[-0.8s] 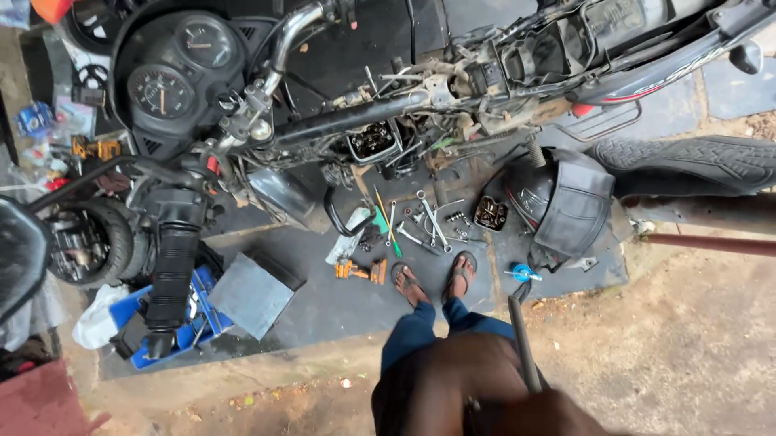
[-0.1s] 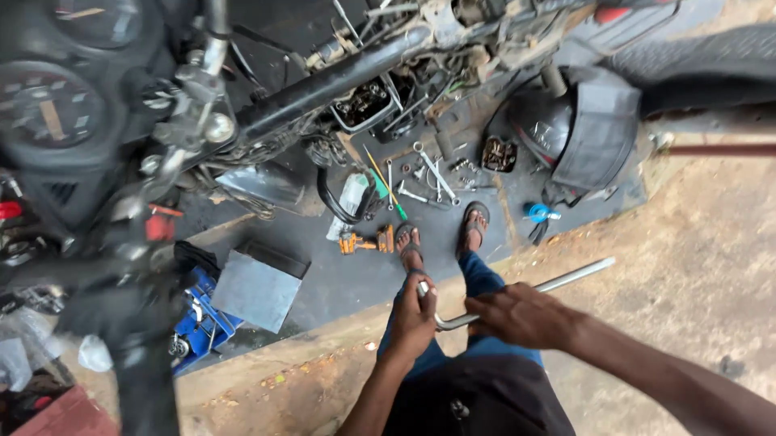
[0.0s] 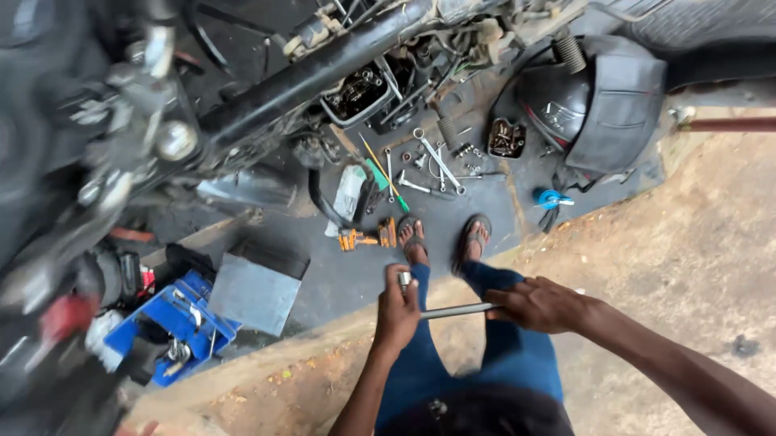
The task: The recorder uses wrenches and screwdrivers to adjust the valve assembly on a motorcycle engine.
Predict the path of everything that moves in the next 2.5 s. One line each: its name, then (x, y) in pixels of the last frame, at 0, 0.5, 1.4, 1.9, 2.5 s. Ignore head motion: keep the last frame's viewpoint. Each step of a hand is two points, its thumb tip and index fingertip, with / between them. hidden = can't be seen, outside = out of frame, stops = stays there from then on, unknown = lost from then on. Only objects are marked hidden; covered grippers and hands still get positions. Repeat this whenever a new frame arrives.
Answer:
L-shaped steel socket wrench: (475, 309) (449, 222) (452, 196) (455, 202) (461, 213)
left hand: (414, 284)/(409, 277) (411, 214)/(404, 209) (437, 211)/(430, 204) (465, 45)/(477, 16) (456, 26)/(450, 9)
right hand: (494, 320)/(488, 295) (473, 231)/(475, 217) (483, 203)/(473, 201) unknown

